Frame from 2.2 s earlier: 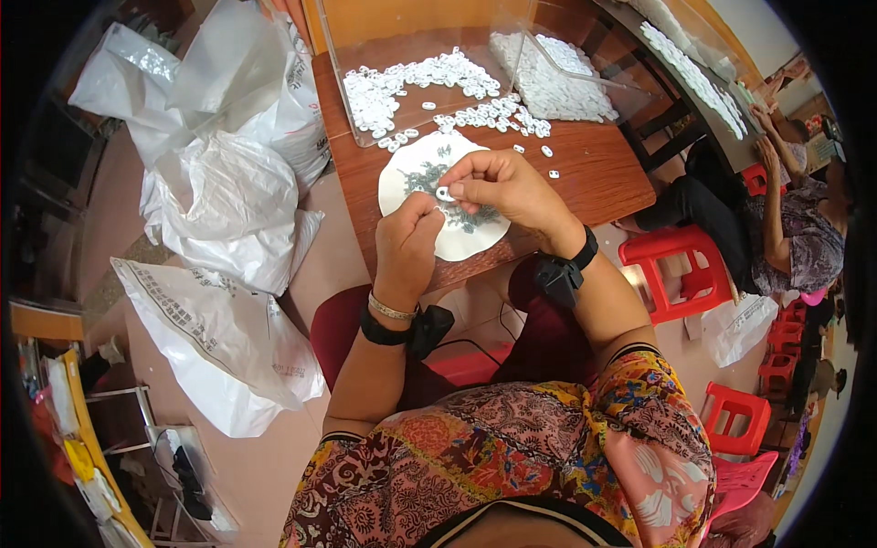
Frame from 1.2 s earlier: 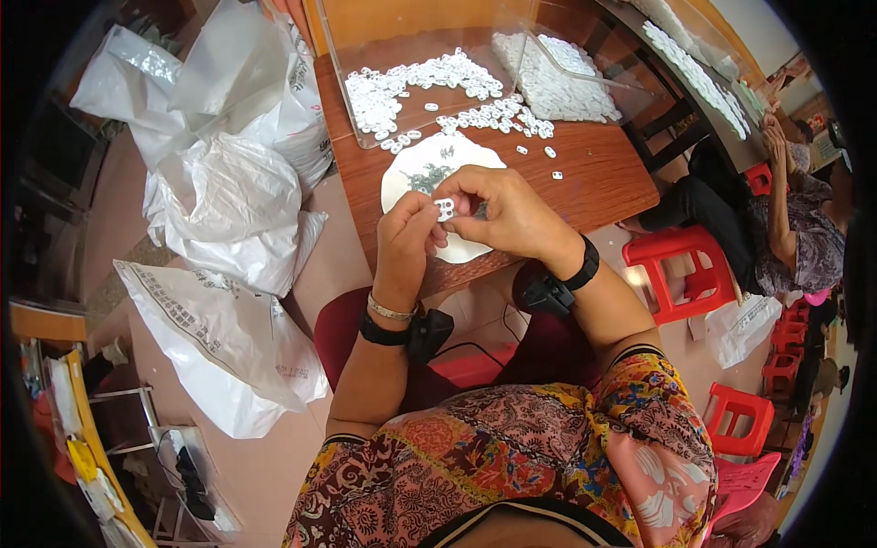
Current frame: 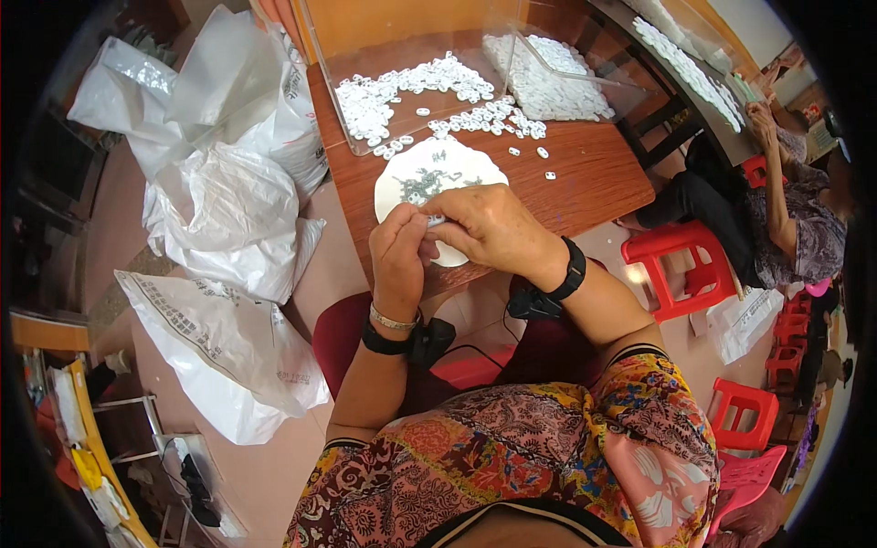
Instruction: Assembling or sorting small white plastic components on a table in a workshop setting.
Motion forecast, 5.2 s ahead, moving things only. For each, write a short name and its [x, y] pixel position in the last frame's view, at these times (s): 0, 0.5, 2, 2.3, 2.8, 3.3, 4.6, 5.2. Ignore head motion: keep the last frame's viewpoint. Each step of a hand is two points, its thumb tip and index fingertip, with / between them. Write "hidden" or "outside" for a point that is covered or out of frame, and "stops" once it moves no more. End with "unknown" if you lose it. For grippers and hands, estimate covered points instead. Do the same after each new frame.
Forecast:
white oval plastic shell: [434, 219] [433, 216] [436, 214] [468, 170] hidden hidden hidden hidden
small white plastic insert: [514, 151] [514, 151] [514, 151] [514, 151] [514, 151] hidden [399, 206] [382, 201]
left hand: [420, 214]/[434, 228] [415, 211]/[429, 228] [418, 210]/[432, 224] [414, 214]/[429, 225] [379, 203]/[394, 213] [373, 198]/[388, 210] [389, 208]/[400, 217] [377, 203]/[385, 212]
right hand: [436, 230]/[432, 211] [435, 228]/[433, 208] [439, 225]/[434, 209] [478, 177]/[477, 156] [548, 90]/[551, 81] [510, 150]/[513, 145] [424, 210]/[416, 198] [437, 211]/[441, 209]

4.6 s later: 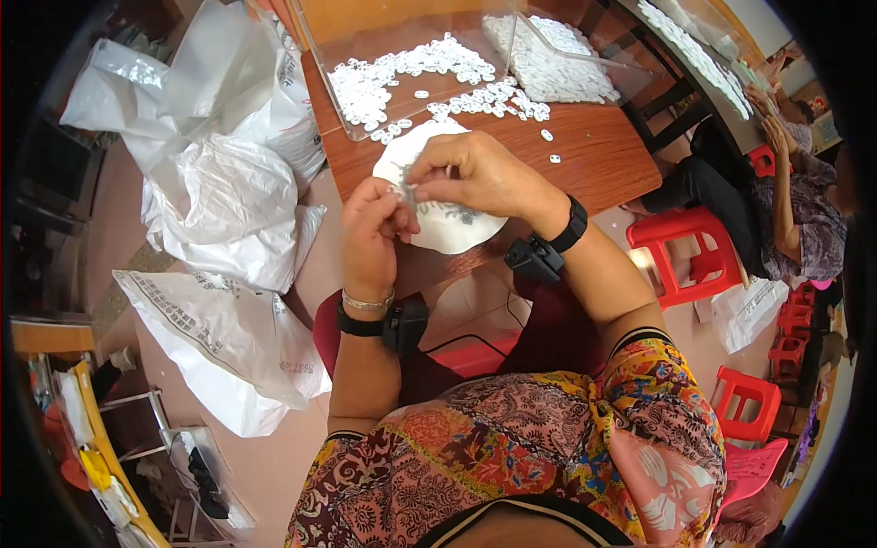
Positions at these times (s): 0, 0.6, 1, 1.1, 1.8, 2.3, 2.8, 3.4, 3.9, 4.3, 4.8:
small white plastic insert: [399, 192] [381, 186] [401, 189] [408, 186] [425, 186] stops
left hand: [389, 194]/[400, 203] [376, 189]/[384, 198] [398, 190]/[407, 201] [405, 190]/[414, 200] [418, 194]/[424, 202] stops
right hand: [425, 196]/[417, 183] [439, 196]/[443, 193] [430, 172]/[433, 172] [428, 170]/[427, 173] [423, 173]/[427, 183] [426, 179]/[429, 185] [423, 175]/[428, 184] [421, 173]/[424, 184] [424, 180]/[430, 186] [421, 185]/[430, 192] [428, 170]/[427, 179]

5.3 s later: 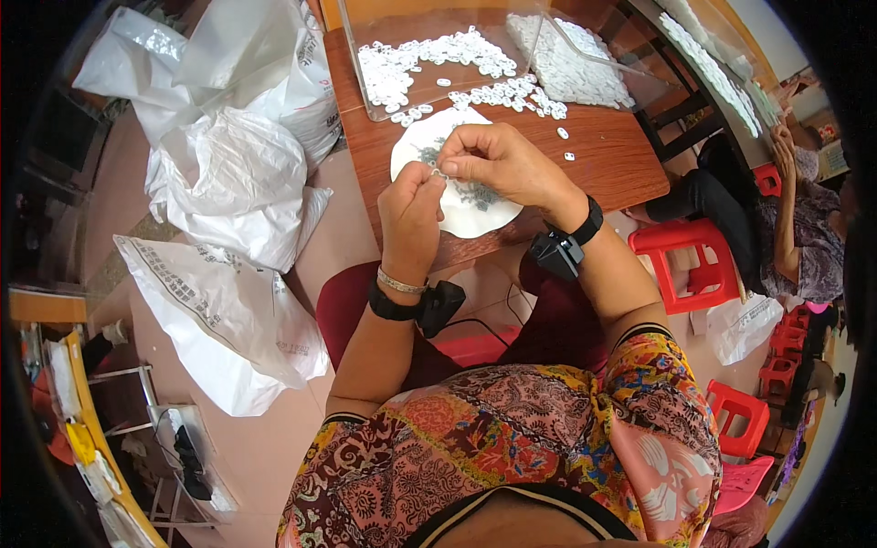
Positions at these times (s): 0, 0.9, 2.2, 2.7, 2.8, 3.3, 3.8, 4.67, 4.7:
right hand: [445, 168]/[446, 172] [451, 167]/[453, 173] [449, 165]/[452, 171] [437, 165]/[446, 172] [437, 163]/[443, 171] [445, 159]/[449, 169] [441, 164]/[448, 171] [557, 130]/[562, 127] [555, 131]/[561, 127]

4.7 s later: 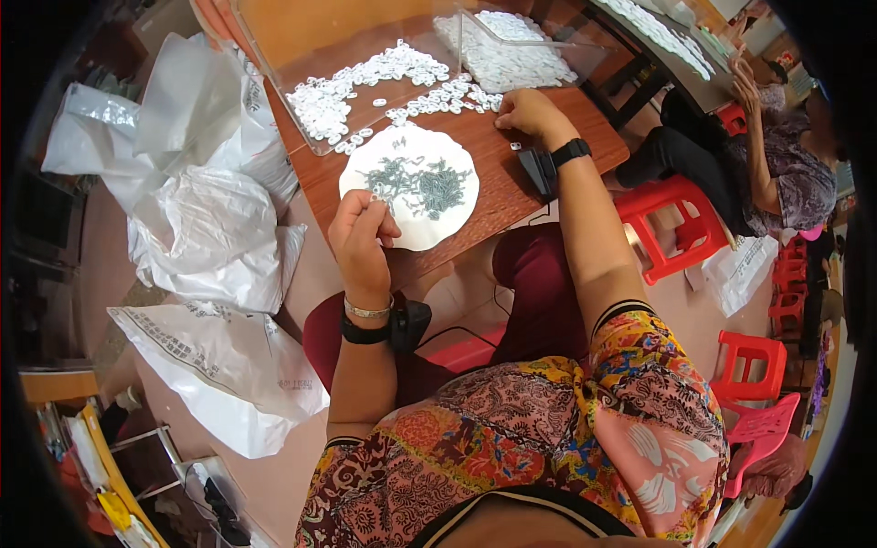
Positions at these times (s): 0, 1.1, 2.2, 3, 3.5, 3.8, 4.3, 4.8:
left hand: [374, 201]/[382, 209] [374, 199]/[393, 196] [389, 204]/[396, 212] [389, 204]/[397, 213] [392, 205]/[398, 215] [388, 202]/[396, 211] [382, 200]/[396, 205] [379, 199]/[396, 203]
right hand: [501, 123]/[506, 118] [400, 187]/[385, 180] [403, 175]/[394, 172] [403, 174]/[393, 175] [402, 182]/[394, 179] [400, 191]/[390, 187] [401, 206]/[383, 183] [403, 207]/[384, 183]

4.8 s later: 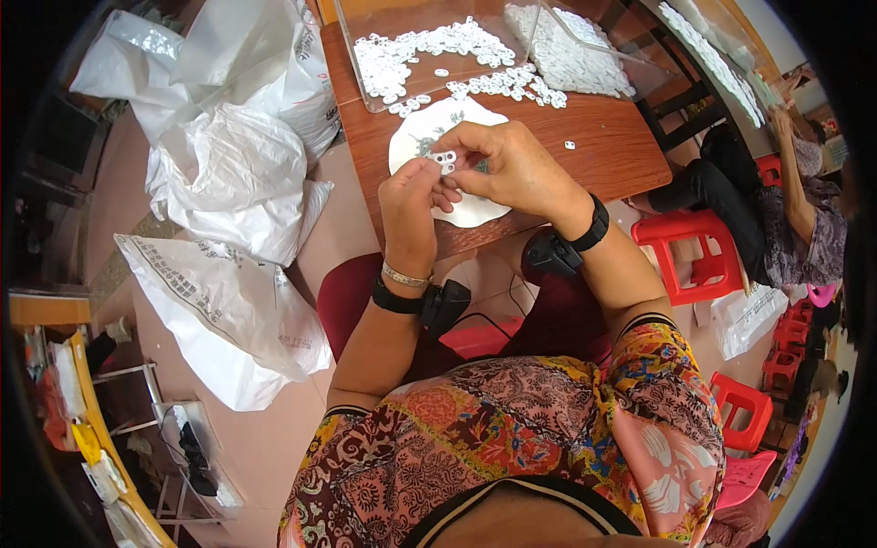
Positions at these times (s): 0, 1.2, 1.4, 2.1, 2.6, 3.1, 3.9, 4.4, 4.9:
small white plastic insert: hidden hidden hidden hidden hidden hidden hidden [429, 157] [409, 159]
left hand: [433, 164]/[450, 173] [427, 163]/[444, 180] [427, 166]/[444, 185] [425, 161]/[441, 178] [429, 162]/[446, 178] [396, 157]/[414, 169] [418, 160]/[434, 174] [431, 164]/[441, 173] [399, 156]/[410, 164]
right hand: [456, 178]/[443, 150] [447, 180]/[442, 162] [447, 180]/[446, 167] [452, 182]/[445, 149] [462, 171]/[458, 151] [585, 23]/[591, 14] [532, 100]/[537, 97] [437, 157]/[438, 157] [458, 170]/[464, 165]

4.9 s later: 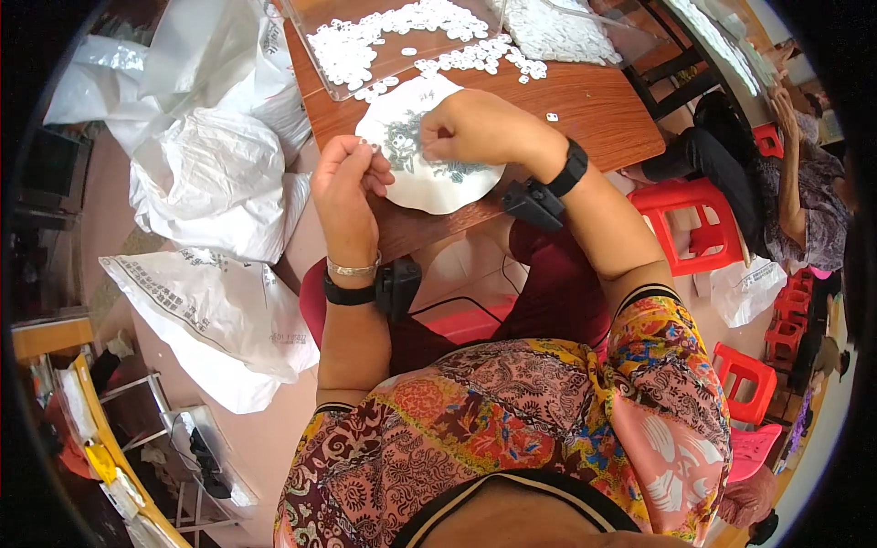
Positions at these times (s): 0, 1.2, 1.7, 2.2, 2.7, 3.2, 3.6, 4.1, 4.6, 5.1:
small white plastic insert: [374, 148] [367, 144] [392, 145] [412, 149] [422, 147] [427, 143] [426, 146] stops
tiny metal spring: hidden [427, 124] [418, 121] [411, 139] [427, 134] [430, 134] [429, 139] [430, 143] [433, 142] [429, 148]
left hand: [363, 146]/[376, 153] [366, 147]/[375, 155] [394, 150]/[403, 159] [409, 155]/[418, 157] [417, 154]/[420, 158] [418, 152]/[417, 153] [422, 151]/[427, 160] [424, 154]/[426, 165] [422, 154]/[423, 164] [425, 158]/[425, 172]
right hand: [430, 153]/[437, 147] [433, 124]/[431, 122] [414, 121]/[439, 128] [416, 134]/[423, 142] [431, 125]/[431, 134] [434, 127]/[434, 133] [433, 132]/[436, 140] [435, 142]/[442, 145] [440, 139]/[446, 143] [437, 146]/[449, 148]

